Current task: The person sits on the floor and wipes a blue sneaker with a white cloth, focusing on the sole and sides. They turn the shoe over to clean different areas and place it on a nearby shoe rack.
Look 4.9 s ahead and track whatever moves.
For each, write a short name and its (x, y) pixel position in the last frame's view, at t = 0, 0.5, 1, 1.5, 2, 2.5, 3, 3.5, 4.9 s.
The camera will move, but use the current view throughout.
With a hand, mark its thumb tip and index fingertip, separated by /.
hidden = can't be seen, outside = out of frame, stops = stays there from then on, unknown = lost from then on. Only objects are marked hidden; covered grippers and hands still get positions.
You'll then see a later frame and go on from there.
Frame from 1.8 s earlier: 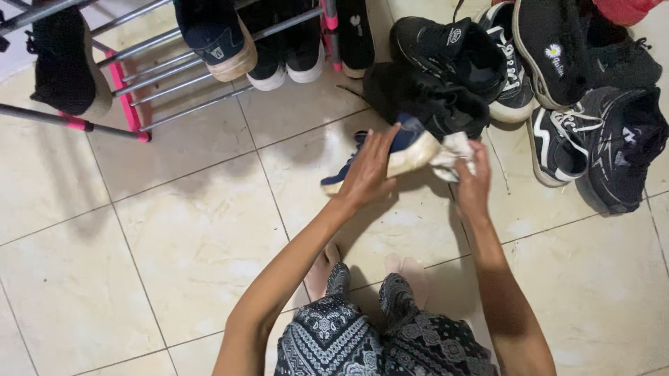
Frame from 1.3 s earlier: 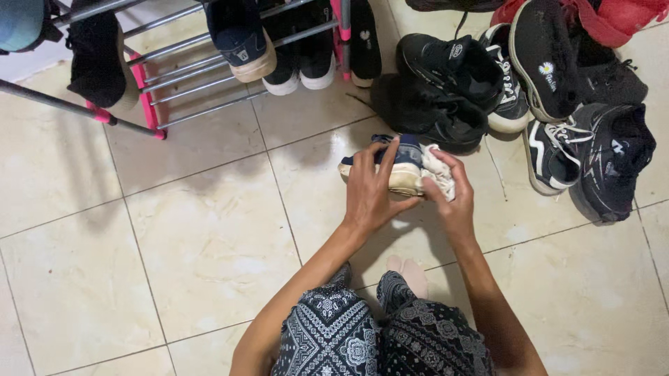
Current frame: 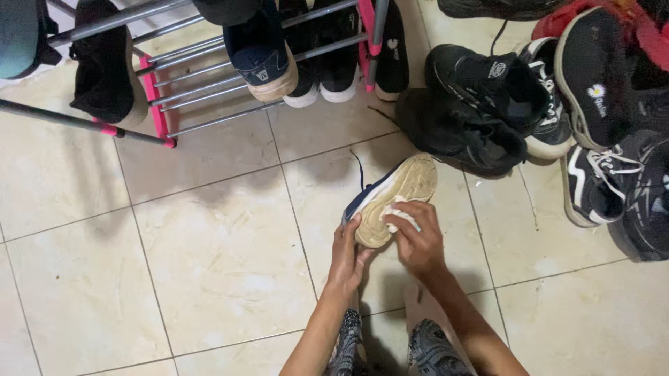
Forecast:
white cloth: (398, 217) (407, 198) (415, 200) (412, 207) (403, 205) (378, 228) (414, 206) (420, 196) (399, 216)
left hand: (355, 217)/(360, 215) (340, 229)/(353, 228) (338, 229)/(339, 223) (372, 251)/(345, 213) (374, 251)/(349, 215) (377, 249)/(348, 212) (376, 250)/(346, 214) (374, 249)/(349, 214) (379, 245)/(357, 201)
right hand: (398, 228)/(388, 218) (405, 198)/(395, 192) (405, 210)/(406, 195) (403, 212)/(403, 200) (392, 211)/(385, 206) (375, 238)/(366, 233) (413, 209)/(410, 200) (403, 207)/(398, 202) (387, 232)/(383, 226)

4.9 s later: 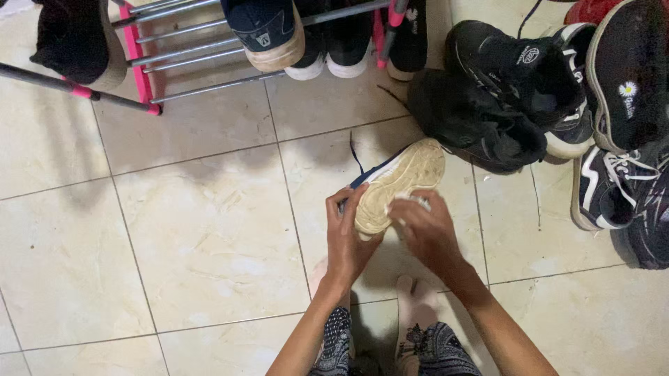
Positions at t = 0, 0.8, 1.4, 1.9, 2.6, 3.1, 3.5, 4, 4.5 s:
blue sneaker with tan sole: (397, 185) (412, 180) (410, 186) (404, 180) (408, 177) (408, 178) (411, 178) (410, 180) (415, 183)
white cloth: (409, 204) (432, 214) (430, 209) (440, 184) hidden hidden (421, 208) (451, 184) (483, 190)
left hand: (383, 231)/(365, 185) (403, 225)/(385, 167) (402, 230)/(383, 172) (385, 226)/(362, 180) (377, 224)/(368, 186) (375, 226)/(367, 189) (376, 225)/(368, 186) (382, 223)/(364, 185) (390, 229)/(375, 192)
right hand: (393, 219)/(391, 213) (418, 218)/(423, 201) (421, 221)/(415, 217) (431, 187)/(430, 179) (411, 197)/(409, 190) (419, 187)/(415, 181) (412, 205)/(413, 201) (445, 190)/(447, 180) (476, 193)/(479, 180)

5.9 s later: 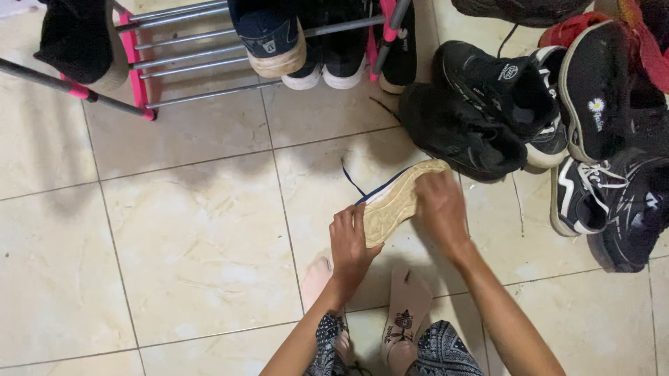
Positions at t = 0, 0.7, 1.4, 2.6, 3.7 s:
blue sneaker with tan sole: (399, 200) (414, 183) (414, 184) (396, 203) (396, 202)
white cloth: hidden (462, 196) (481, 179) hidden (418, 215)
left hand: (382, 246)/(362, 203) (390, 223)/(379, 182) (415, 185)/(413, 153) (396, 226)/(383, 189) (398, 230)/(388, 197)
right hand: (425, 194)/(417, 191) (456, 183)/(464, 180) (455, 176)/(474, 162) (413, 216)/(411, 206) (414, 224)/(412, 221)

